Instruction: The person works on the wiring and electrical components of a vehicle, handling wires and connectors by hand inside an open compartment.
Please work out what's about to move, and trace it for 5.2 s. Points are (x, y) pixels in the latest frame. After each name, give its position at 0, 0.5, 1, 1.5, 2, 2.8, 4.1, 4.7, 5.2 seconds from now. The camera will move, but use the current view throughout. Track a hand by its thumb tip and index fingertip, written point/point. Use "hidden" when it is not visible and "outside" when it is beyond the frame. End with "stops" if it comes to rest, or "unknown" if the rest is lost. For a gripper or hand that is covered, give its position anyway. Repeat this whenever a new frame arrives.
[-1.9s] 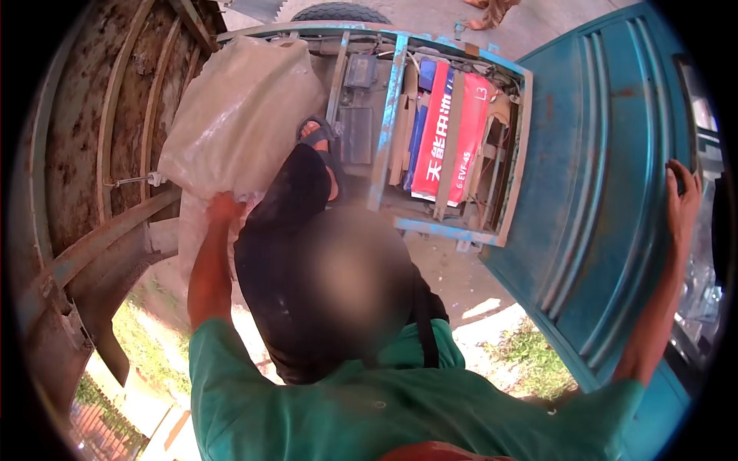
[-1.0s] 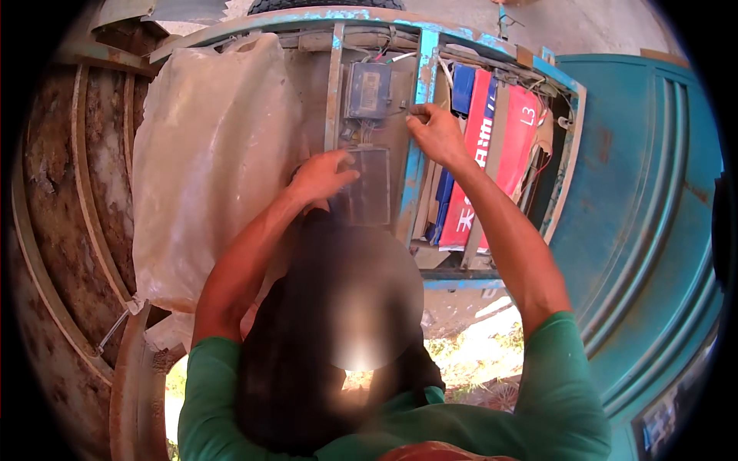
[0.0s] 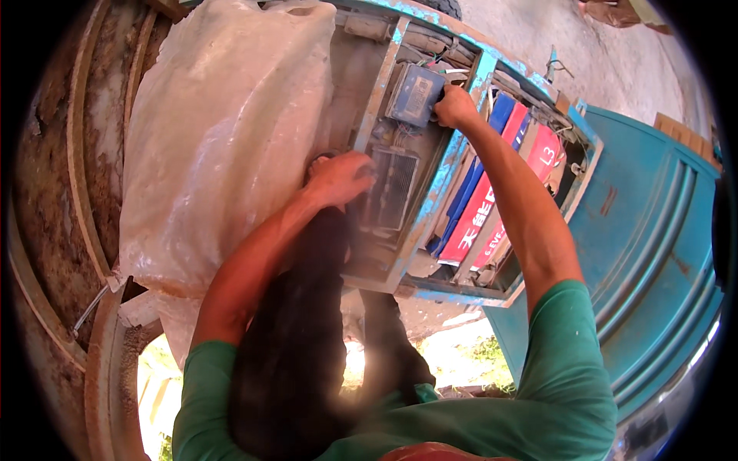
left hand: (369, 180)/(368, 166) (369, 185)/(370, 171) (369, 186)/(370, 172) (370, 187)/(369, 174) (387, 203)/(389, 192) (373, 203)/(376, 194) (374, 202)/(376, 196) (374, 201)/(374, 196) (427, 91)/(400, 58)
right hand: (437, 112)/(441, 105) (438, 102)/(440, 99) (439, 105)/(442, 97) (452, 132)/(447, 132) (429, 126)/(420, 129) (412, 126)/(406, 125) (444, 116)/(449, 108) (435, 106)/(438, 103) (435, 104)/(434, 104)

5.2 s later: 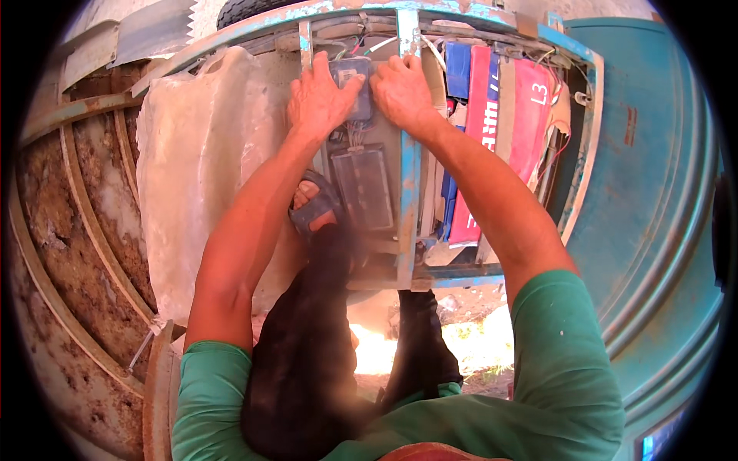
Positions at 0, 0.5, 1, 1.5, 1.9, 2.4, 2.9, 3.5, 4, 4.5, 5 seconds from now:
small thin metal tool: hidden hidden hidden (383, 79) (386, 75) (386, 74) (385, 72) (382, 76) (381, 74) (350, 55) (339, 55)
left hand: (358, 80)/(322, 60) (368, 68)/(327, 60) (361, 83)/(325, 68) (348, 98)/(328, 88) (356, 103)/(345, 90) (353, 97)/(343, 91) (349, 93)/(339, 87) (342, 94)/(337, 97) (344, 89)/(332, 92) (336, 109)/(335, 98) (332, 126)/(332, 116)
right hand: (379, 87)/(381, 87) (378, 88)/(379, 86) (380, 90)/(381, 88) (388, 84)/(391, 77) (393, 81)/(391, 74) (390, 80)/(396, 76) (390, 77)/(396, 74) (385, 85)/(382, 78) (381, 84)/(382, 76) (356, 64)/(353, 53) (344, 63)/(346, 53)

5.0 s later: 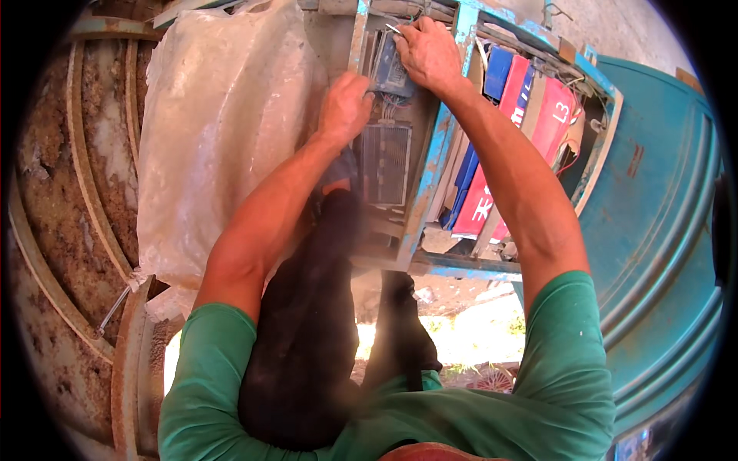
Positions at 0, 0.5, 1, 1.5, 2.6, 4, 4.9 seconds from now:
blue-grey junction box lid: (393, 67) (398, 68) (398, 73) (410, 69) (495, 193) stops
white connector with wires: hidden hidden hidden (384, 59) (384, 59) (384, 58) (404, 55)
small thin metal tool: (393, 29) (397, 27) (390, 29) (419, 17) hidden hidden hidden
left hand: (368, 96)/(370, 85) (365, 104)/(371, 97) (363, 109)/(370, 100) (366, 110)/(370, 102) (368, 96)/(366, 82) (380, 65)/(374, 45) (394, 34)/(396, 39)
right hand: (398, 37)/(400, 29) (399, 34)/(404, 36) (387, 36)/(399, 38) (410, 23)/(417, 32) (527, 176)/(519, 181) (464, 91)/(466, 88) (462, 93)/(464, 91)

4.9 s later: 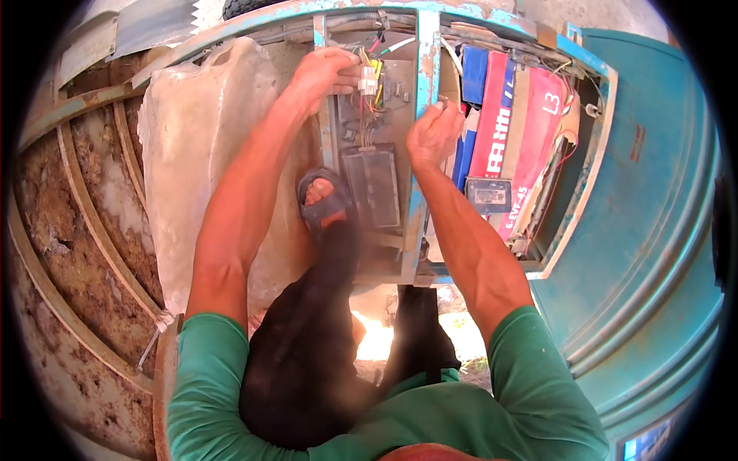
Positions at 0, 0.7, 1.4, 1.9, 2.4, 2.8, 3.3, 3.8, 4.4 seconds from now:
white connector with wires: (368, 80) (365, 87) (366, 83) (370, 81) (373, 87) (371, 88) (371, 82) (344, 74) (344, 91)
left hand: (356, 58)/(360, 61) (353, 64)/(357, 68) (350, 60)/(354, 66) (352, 59)/(354, 67) (351, 66)/(355, 74) (350, 66)/(354, 75) (352, 63)/(358, 70) (333, 54)/(343, 61) (338, 75)/(340, 79)

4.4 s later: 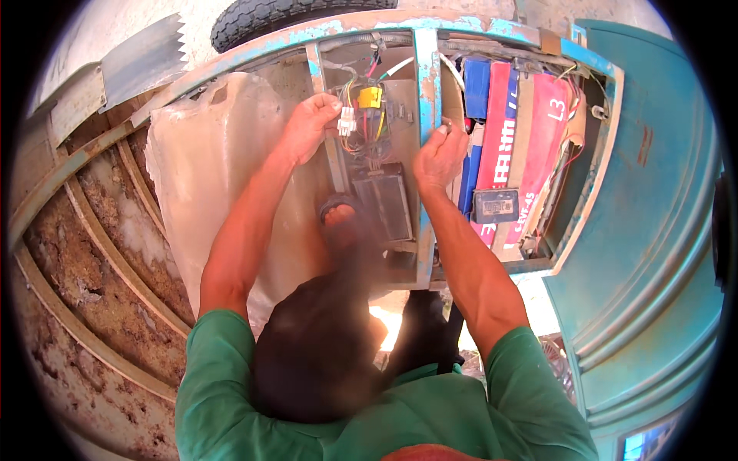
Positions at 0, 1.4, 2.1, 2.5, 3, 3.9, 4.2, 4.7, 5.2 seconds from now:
white connector with wires: (347, 121) (348, 141) (353, 128) (359, 121) (362, 135) (357, 128) (362, 127) (367, 126) (351, 122)
left hand: (339, 103)/(341, 105) (336, 118)/(338, 122) (343, 106)/(345, 112) (346, 105)/(350, 110) (351, 121)/(355, 125) (335, 121)/(341, 124) (337, 125)/(341, 130) (352, 121)/(350, 119) (331, 109)/(343, 107)
right hand: (441, 129)/(446, 120) (439, 137)/(444, 131) (447, 130)/(449, 125) (408, 101)/(397, 96) (356, 137)/(362, 128) (357, 136)/(357, 113) (357, 134)/(357, 115) (356, 134)/(356, 115) (363, 149)/(360, 121)

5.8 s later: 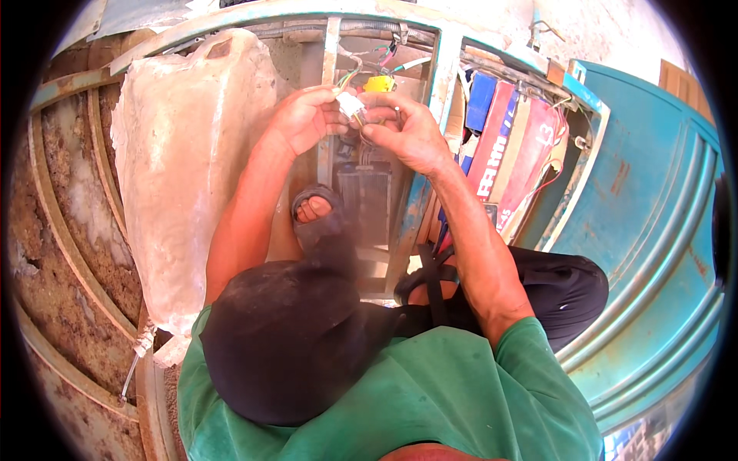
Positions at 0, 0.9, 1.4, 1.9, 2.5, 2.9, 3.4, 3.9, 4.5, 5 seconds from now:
white connector with wires: (351, 105) (349, 102) (357, 99) (367, 83) (369, 94) (388, 90) (402, 89) (403, 90) (408, 91) (411, 89)
left hand: (333, 91)/(353, 90) (333, 87)/(350, 89) (332, 81)/(345, 81) (368, 129)/(370, 121) (368, 141)/(362, 135) (381, 144)/(377, 134) (383, 137)/(383, 132) (379, 133)/(380, 126) (387, 154)/(390, 141) (369, 133)/(350, 104)
right hand: (367, 130)/(360, 101) (372, 120)/(365, 99) (374, 118)/(368, 100) (379, 103)/(375, 91) (381, 106)/(376, 99) (388, 99)/(384, 95) (407, 97)/(396, 92) (414, 97)/(400, 92) (422, 97)/(409, 96) (424, 95)/(413, 95)

